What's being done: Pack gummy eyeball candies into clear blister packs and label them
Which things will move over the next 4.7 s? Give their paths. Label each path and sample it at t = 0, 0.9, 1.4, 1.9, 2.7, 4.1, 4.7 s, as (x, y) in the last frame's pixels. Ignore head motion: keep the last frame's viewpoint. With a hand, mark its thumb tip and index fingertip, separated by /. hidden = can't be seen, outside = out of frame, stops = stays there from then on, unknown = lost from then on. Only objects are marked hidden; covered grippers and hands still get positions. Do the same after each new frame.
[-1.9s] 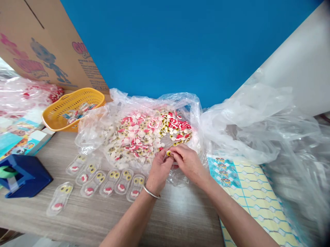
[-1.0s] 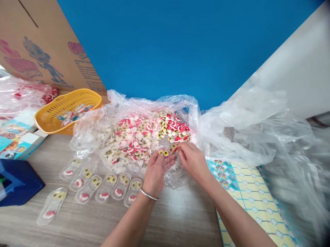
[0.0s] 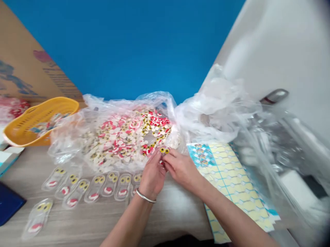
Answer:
clear blister pack: (163, 156) (189, 168) (190, 169) (187, 166) (189, 172) (150, 183) (154, 187)
clear blister pack: hidden (209, 176) (209, 176) (209, 176) hidden hidden (209, 189)
yellow gummy eyeball: (167, 150) (193, 164) (193, 164) (191, 162) hidden hidden hidden
red and white gummy mouth: (162, 163) (188, 174) (188, 174) (186, 172) hidden hidden hidden
left hand: (163, 151)/(164, 149) (188, 161)/(191, 160) (189, 161)/(189, 159) (188, 159)/(186, 157) (191, 168)/(193, 165) (149, 200)/(151, 192) (196, 207)/(196, 194)
right hand: (165, 163)/(163, 165) (207, 122)/(207, 121) (206, 117)/(203, 116) unknown

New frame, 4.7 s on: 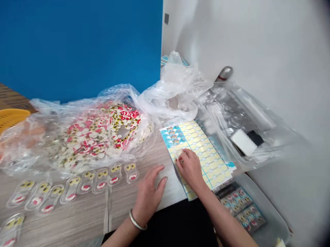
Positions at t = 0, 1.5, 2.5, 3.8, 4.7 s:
clear blister pack: (180, 162) (120, 150) (119, 147) (122, 150) (146, 153)
yellow gummy eyeball: hidden (115, 139) (116, 144) (116, 145) (143, 148)
yellow gummy eyeball: hidden hidden (133, 123) (121, 145) (147, 148)
red and white gummy mouth: hidden hidden hidden (128, 131) (148, 158)
left hand: (163, 176)/(164, 167) (113, 139)/(120, 138) (109, 138)/(117, 138) (111, 143)/(119, 140) (151, 151)/(147, 143)
right hand: (178, 160)/(179, 160) (119, 139)/(116, 142) (137, 124)/(135, 127) (130, 132)/(128, 133) (183, 139)/(183, 135)

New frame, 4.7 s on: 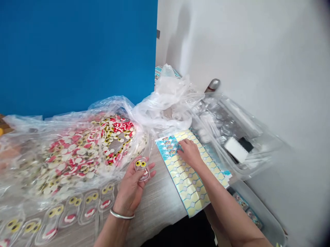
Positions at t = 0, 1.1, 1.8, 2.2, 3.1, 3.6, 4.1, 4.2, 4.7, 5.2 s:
clear blister pack: (142, 169) (147, 168) (148, 168) (151, 165) (148, 191) (139, 183) (141, 186) stops
yellow gummy eyeball: (138, 165) (144, 162) (146, 162) hidden hidden hidden hidden hidden hidden hidden
left hand: (147, 168)/(143, 158) (149, 162)/(146, 156) (145, 159)/(147, 156) (144, 160)/(149, 155) (131, 205)/(128, 192) (138, 194)/(141, 185) (142, 181)/(139, 174) (135, 172)/(132, 167) (121, 153)/(125, 153) (110, 154)/(116, 151)
right hand: (179, 150)/(179, 145) (169, 117)/(169, 115) (174, 114)/(172, 113) (160, 171)/(162, 171) (150, 192)/(152, 187) (144, 180)/(144, 172) (164, 158)/(165, 152) (164, 157)/(166, 151) (173, 163)/(171, 157) (171, 166)/(172, 158)

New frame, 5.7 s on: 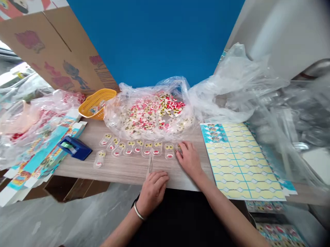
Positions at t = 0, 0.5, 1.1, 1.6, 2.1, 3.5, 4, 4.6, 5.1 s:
clear blister pack: (179, 149) (191, 159) (195, 159) (199, 159) stops
yellow sheet of blue labels: (238, 160) (238, 160) (238, 160) (238, 160) (236, 161) (226, 166) (229, 172) (246, 183) (249, 184)
left hand: (164, 181)/(170, 179) (185, 166)/(192, 164) (213, 150)/(212, 141) (203, 129)/(201, 124) (211, 132)/(209, 130) (206, 141)/(205, 128) (225, 146)/(220, 127) (226, 162)/(223, 157) (229, 161)/(227, 158)
right hand: (178, 150)/(178, 144) (186, 162)/(191, 153) (225, 140)/(230, 133) (212, 140)/(214, 132) (213, 140)/(215, 131) outside (233, 160)/(233, 150) (226, 156)/(221, 155) (232, 155)/(228, 156)

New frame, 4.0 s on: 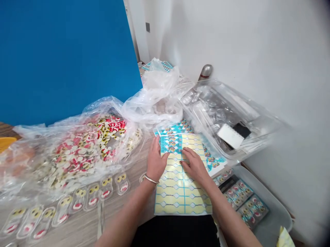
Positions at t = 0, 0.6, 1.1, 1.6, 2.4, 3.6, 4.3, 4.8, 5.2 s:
clear blister pack: (143, 178) (143, 178) (143, 178) (143, 178) (143, 178) (143, 178) (144, 184) (145, 183) (144, 203)
yellow sheet of blue labels: (183, 175) (194, 180) (195, 181) (196, 181) (200, 171) stops
blue label sticker: hidden (172, 165) (173, 164) (176, 157) (148, 176) (145, 189) (147, 186) (148, 185) (146, 205)
left hand: (169, 154)/(160, 138) (174, 170)/(171, 166) (174, 169)/(173, 166) (178, 172)/(181, 171) (144, 182)/(148, 185) (143, 191)/(140, 186) (142, 189)/(140, 190) (142, 188)/(142, 188) (140, 206)/(136, 207)
right hand: (182, 161)/(180, 151) (171, 165)/(167, 166) (174, 163)/(171, 165) (178, 155)/(179, 158) (158, 176)/(155, 165) (152, 184)/(153, 189) (153, 181)/(149, 178) (153, 179)/(148, 175) (153, 199)/(150, 193)

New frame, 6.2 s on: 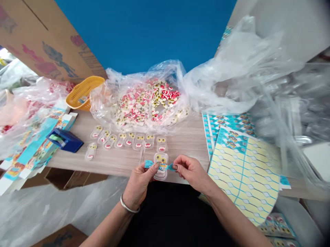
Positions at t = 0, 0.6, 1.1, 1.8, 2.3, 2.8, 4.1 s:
clear blister pack: (161, 166) (180, 165) (179, 151) (179, 152) (132, 130) hidden hidden
yellow sheet of blue labels: (245, 175) (245, 175) (245, 175) (245, 175) (245, 175) (245, 175) (237, 178)
blue label sticker: (161, 166) (181, 168) (179, 155) (177, 155) (128, 129) hidden hidden
left hand: (161, 165)/(160, 168) (182, 164)/(181, 165) (179, 153)/(176, 152) (176, 153)/(176, 153) (124, 123)/(132, 127) unknown
right hand: (172, 165)/(175, 169) (178, 165)/(176, 163) (185, 154)/(182, 153) (179, 155)/(176, 155) (152, 144)/(149, 142) (234, 153)/(231, 150) (228, 146)/(224, 146)

